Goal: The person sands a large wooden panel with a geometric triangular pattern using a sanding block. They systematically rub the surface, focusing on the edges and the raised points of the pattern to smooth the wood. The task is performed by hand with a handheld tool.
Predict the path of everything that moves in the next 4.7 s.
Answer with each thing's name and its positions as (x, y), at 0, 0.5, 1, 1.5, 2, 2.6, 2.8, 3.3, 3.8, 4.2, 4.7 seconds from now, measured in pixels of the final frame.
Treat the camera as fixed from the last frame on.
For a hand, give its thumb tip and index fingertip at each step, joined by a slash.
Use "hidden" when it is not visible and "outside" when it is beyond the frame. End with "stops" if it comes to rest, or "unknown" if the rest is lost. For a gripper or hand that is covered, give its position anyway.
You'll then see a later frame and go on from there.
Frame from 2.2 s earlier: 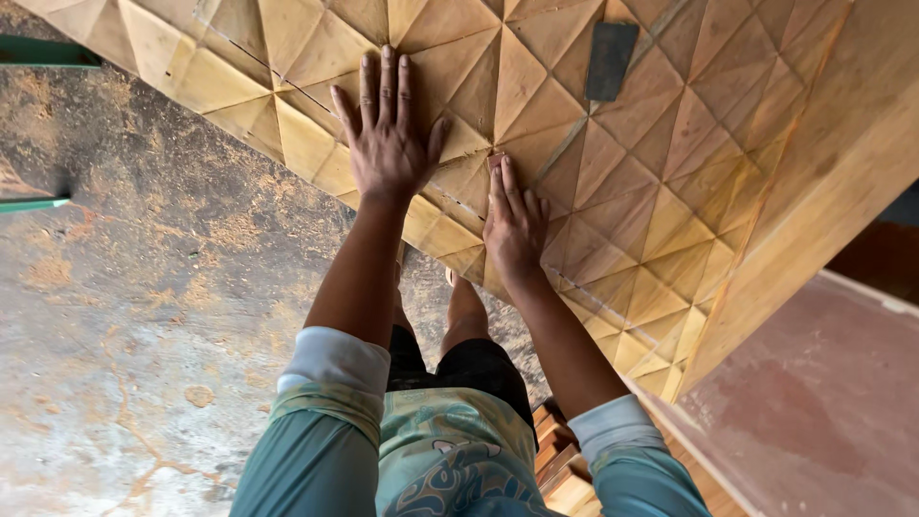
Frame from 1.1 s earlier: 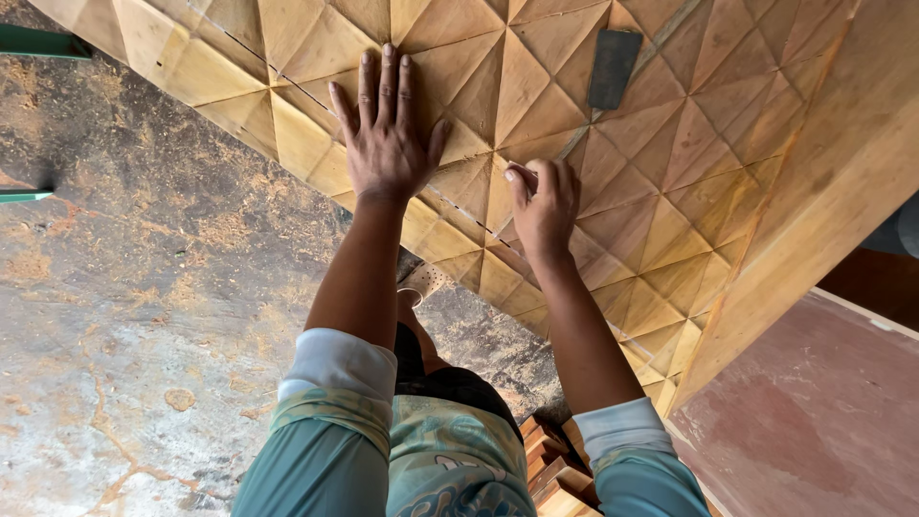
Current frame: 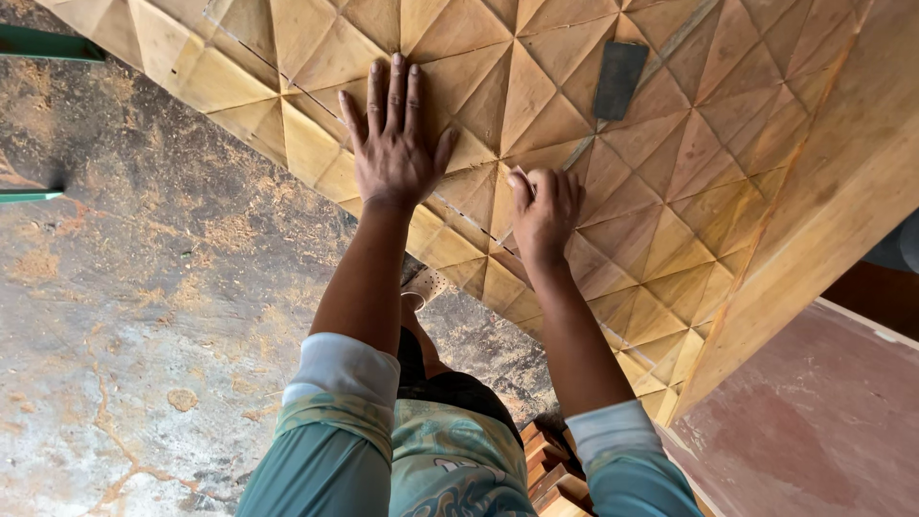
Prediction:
small folded piece of sandpaper: (520, 175) (526, 185) (517, 254) (510, 252) (537, 217) (512, 234) (522, 222) (511, 246) (613, 205) (513, 255) (508, 232)
left hand: (455, 128)/(410, 67) (456, 130)/(411, 66) (457, 132)/(414, 69) (462, 132)/(418, 70) (460, 130)/(420, 66) (457, 130)/(417, 67) (455, 134)/(414, 74) (456, 133)/(409, 72) (458, 137)/(412, 73) (449, 118)/(407, 54) (472, 110)/(415, 47)
right hand: (514, 176)/(530, 188) (512, 176)/(527, 188) (523, 236)/(522, 247) (509, 232)/(512, 246) (525, 215)/(525, 229) (513, 218)/(514, 234) (515, 216)/(517, 233) (504, 228)/(510, 244) (604, 187)/(602, 199) (508, 240)/(509, 252) (501, 227)/(506, 247)

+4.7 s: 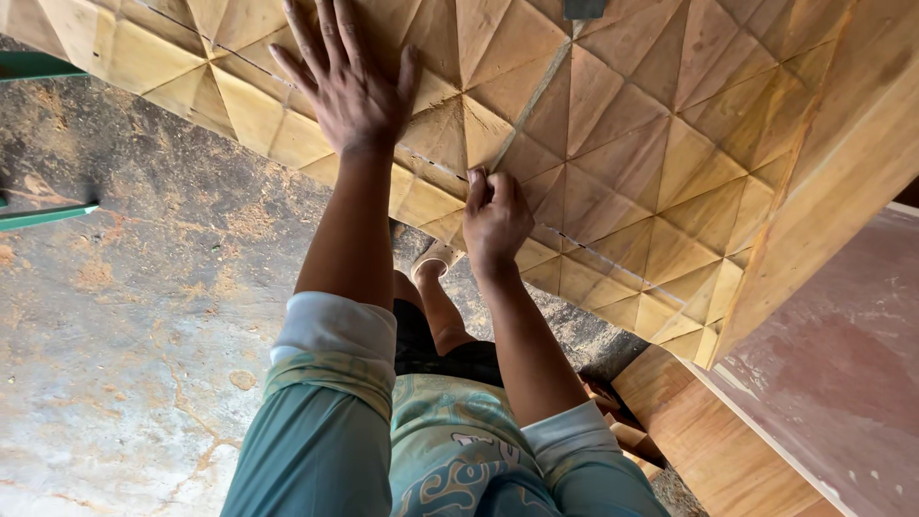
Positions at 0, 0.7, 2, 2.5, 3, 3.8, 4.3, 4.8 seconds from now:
small folded piece of sandpaper: (485, 184) (487, 183) (498, 154) (488, 178) (481, 146) (480, 146) (467, 186) (465, 161)
right hand: (476, 179)/(486, 200) (479, 181)/(484, 198) (485, 162)/(494, 183) (478, 139)/(493, 162) (467, 128)/(485, 152) (470, 136)/(484, 159) (456, 172)/(468, 167) (439, 188)/(456, 161)

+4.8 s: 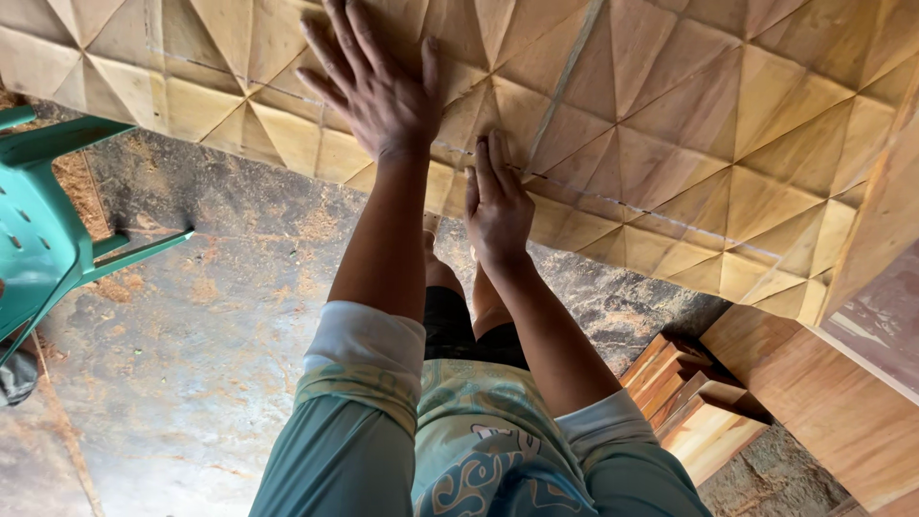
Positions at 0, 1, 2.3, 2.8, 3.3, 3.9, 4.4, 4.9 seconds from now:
small folded piece of sandpaper: (490, 141) (482, 128) (482, 149) (487, 150) (492, 151) (498, 161) (491, 155) (491, 140)
left hand: (429, 36)/(343, 1) (404, 19)/outside (418, 0)/outside (418, 5)/outside (415, 4)/outside (416, 5)/outside (418, 4)/outside (416, 9)/outside
right hand: (467, 173)/(481, 142) (459, 189)/(475, 154) (470, 192)/(481, 143) (472, 202)/(482, 161) (486, 211)/(484, 161) (492, 204)/(490, 161) (485, 203)/(489, 156) (475, 201)/(482, 156)

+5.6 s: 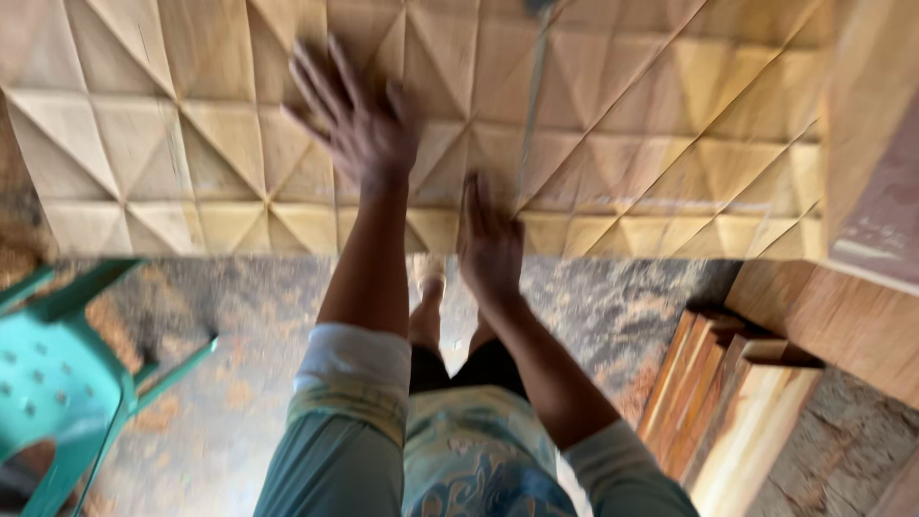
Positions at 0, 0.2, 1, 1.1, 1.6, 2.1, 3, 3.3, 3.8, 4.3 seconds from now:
small folded piece of sandpaper: hidden hidden hidden hidden (492, 181) hidden hidden hidden (575, 61) hidden
left hand: (389, 76)/(330, 38) (387, 75)/(321, 30) (394, 80)/(328, 39) (393, 71)/(329, 29) (397, 69)/(334, 26) (399, 71)/(338, 27) (407, 69)/(347, 27) (404, 75)/(345, 34) (399, 70)/(340, 35) (388, 69)/(325, 28)
right hand: (476, 230)/(474, 187) (467, 216)/(470, 176) (475, 207)/(473, 172) (480, 202)/(477, 168) (481, 208)/(478, 173) (484, 205)/(481, 171) (477, 209)/(484, 174) (477, 207)/(484, 173) (555, 127)/(556, 86) (498, 198)/(490, 167)

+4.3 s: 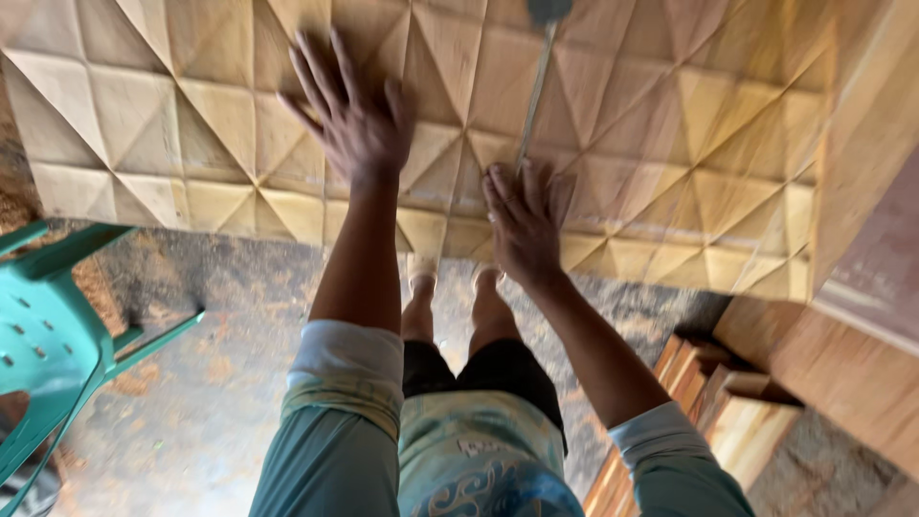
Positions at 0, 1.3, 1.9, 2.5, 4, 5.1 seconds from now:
right hand: (493, 209)/(488, 178) (485, 197)/(474, 159) (493, 202)/(476, 167) (495, 203)/(493, 161) (510, 211)/(509, 169) (517, 164)/(511, 123)

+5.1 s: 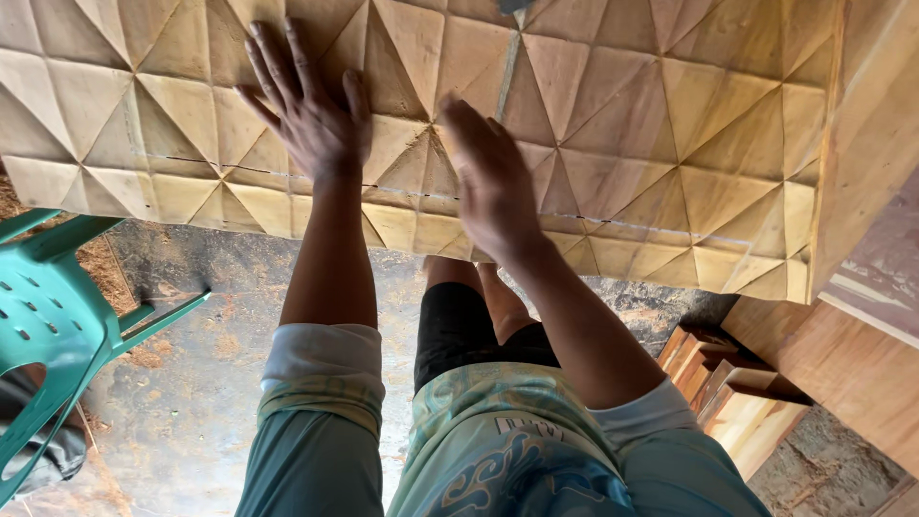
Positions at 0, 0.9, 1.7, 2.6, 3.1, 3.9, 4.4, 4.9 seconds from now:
left hand: (353, 64)/(283, 20) (363, 40)/outside (383, 41)/outside (388, 52)/(319, 2) stops
right hand: (471, 156)/(457, 114) (496, 210)/(508, 175) (479, 188)/(541, 173) (466, 187)/(541, 170) (469, 187)/(544, 169) (478, 180)/(547, 169) (484, 190)/(550, 175) (478, 185)/(547, 168)

